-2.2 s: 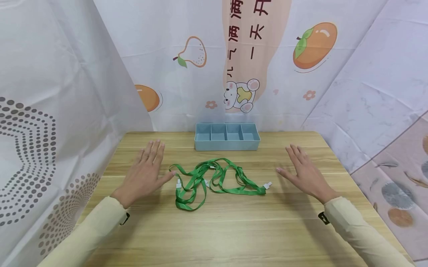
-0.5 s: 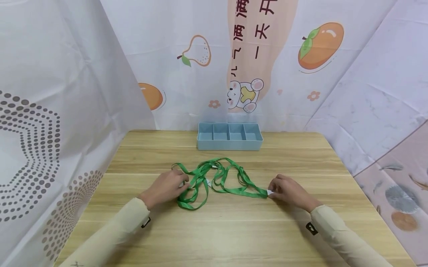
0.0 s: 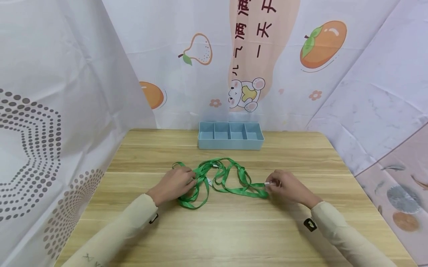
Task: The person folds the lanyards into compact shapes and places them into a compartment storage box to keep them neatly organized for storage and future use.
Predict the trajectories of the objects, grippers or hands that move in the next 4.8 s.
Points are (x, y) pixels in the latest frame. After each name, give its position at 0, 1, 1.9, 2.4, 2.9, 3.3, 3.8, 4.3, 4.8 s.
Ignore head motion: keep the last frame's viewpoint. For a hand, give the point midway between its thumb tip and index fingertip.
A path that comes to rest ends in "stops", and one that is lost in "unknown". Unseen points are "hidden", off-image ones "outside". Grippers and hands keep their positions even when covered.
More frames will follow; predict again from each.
green lanyard with white clip: (247, 184) (247, 182) (244, 180) (244, 176) (245, 161) (230, 149) (239, 143) (235, 153) (243, 151)
left hand: (194, 182) (251, 165) (247, 161) (246, 161) (243, 154) (223, 137) (225, 140) (244, 139) (247, 150)
right hand: (267, 187) (256, 161) (250, 153) (250, 143) (256, 116) (264, 106) (264, 106) (251, 113) (261, 101)

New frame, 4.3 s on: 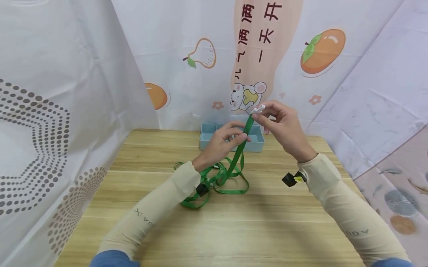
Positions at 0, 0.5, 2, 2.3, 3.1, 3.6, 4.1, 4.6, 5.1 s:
green lanyard with white clip: (237, 153) (245, 151) (272, 146) (268, 143) (263, 129) (253, 144) (252, 149) (248, 152) (239, 168)
left hand: (246, 139) (249, 150) (237, 203) (231, 195) (210, 172) (192, 149) (192, 152) (189, 146) (186, 145)
right hand: (254, 114) (263, 103) (311, 81) (312, 84) (317, 89) (302, 117) (310, 136) (304, 148) (290, 180)

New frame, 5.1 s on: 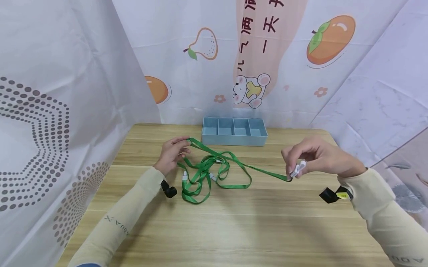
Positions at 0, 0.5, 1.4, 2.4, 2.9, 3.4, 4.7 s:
green lanyard with white clip: (241, 164) (233, 165) (223, 175) (227, 169) (229, 167) (229, 167) (235, 165)
left hand: (187, 140) (183, 136) (181, 134) (220, 146) (230, 152) (234, 152) (229, 173)
right hand: (293, 177) (285, 191) (272, 198) (236, 160) (233, 152) (235, 151) (241, 144)

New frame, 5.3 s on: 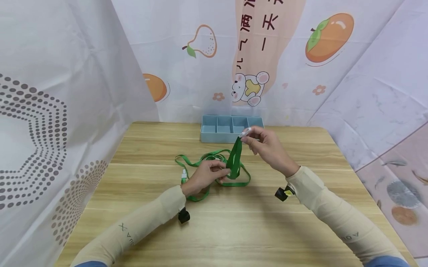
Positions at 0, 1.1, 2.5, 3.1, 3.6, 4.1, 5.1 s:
green lanyard with white clip: (235, 157) (233, 156) (230, 162) (241, 150) (241, 148) (239, 151) (241, 155)
left hand: (227, 172) (222, 169) (208, 149) (223, 171) (233, 150) (237, 150) (238, 151)
right hand: (240, 139) (241, 149) (247, 170) (255, 133) (246, 134) (243, 132) (248, 138)

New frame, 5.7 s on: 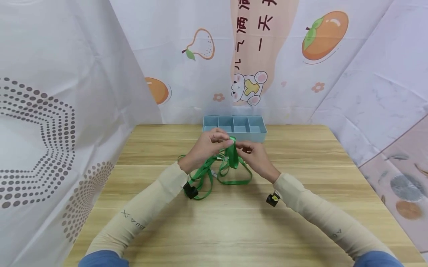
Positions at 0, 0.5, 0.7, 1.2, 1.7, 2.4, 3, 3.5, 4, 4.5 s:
green lanyard with white clip: (232, 153) (236, 153) (235, 152) (233, 146) (235, 146) (235, 144) (234, 143) (238, 144) (237, 145) (241, 147)
left hand: (231, 142) (235, 141) (236, 140) (236, 137) (238, 138) (236, 135) (236, 134) (237, 137) (236, 140) (239, 143)
right hand: (231, 147) (232, 151) (232, 152) (231, 154) (232, 153) (232, 151) (232, 154) (236, 156) (239, 145) (239, 139)

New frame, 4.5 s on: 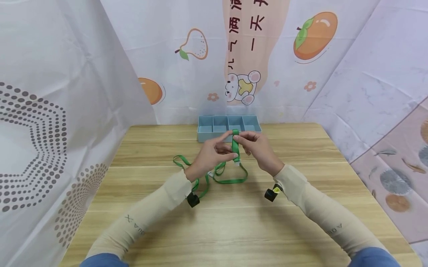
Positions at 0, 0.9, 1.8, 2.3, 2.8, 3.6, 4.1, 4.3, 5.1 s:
left hand: (233, 142) (234, 155) (233, 147) (234, 153) (235, 153) (234, 149) (233, 152) (233, 152) (236, 155)
right hand: (234, 138) (233, 144) (237, 147) (238, 145) (241, 141) (240, 148) (237, 150) (236, 147) (238, 143)

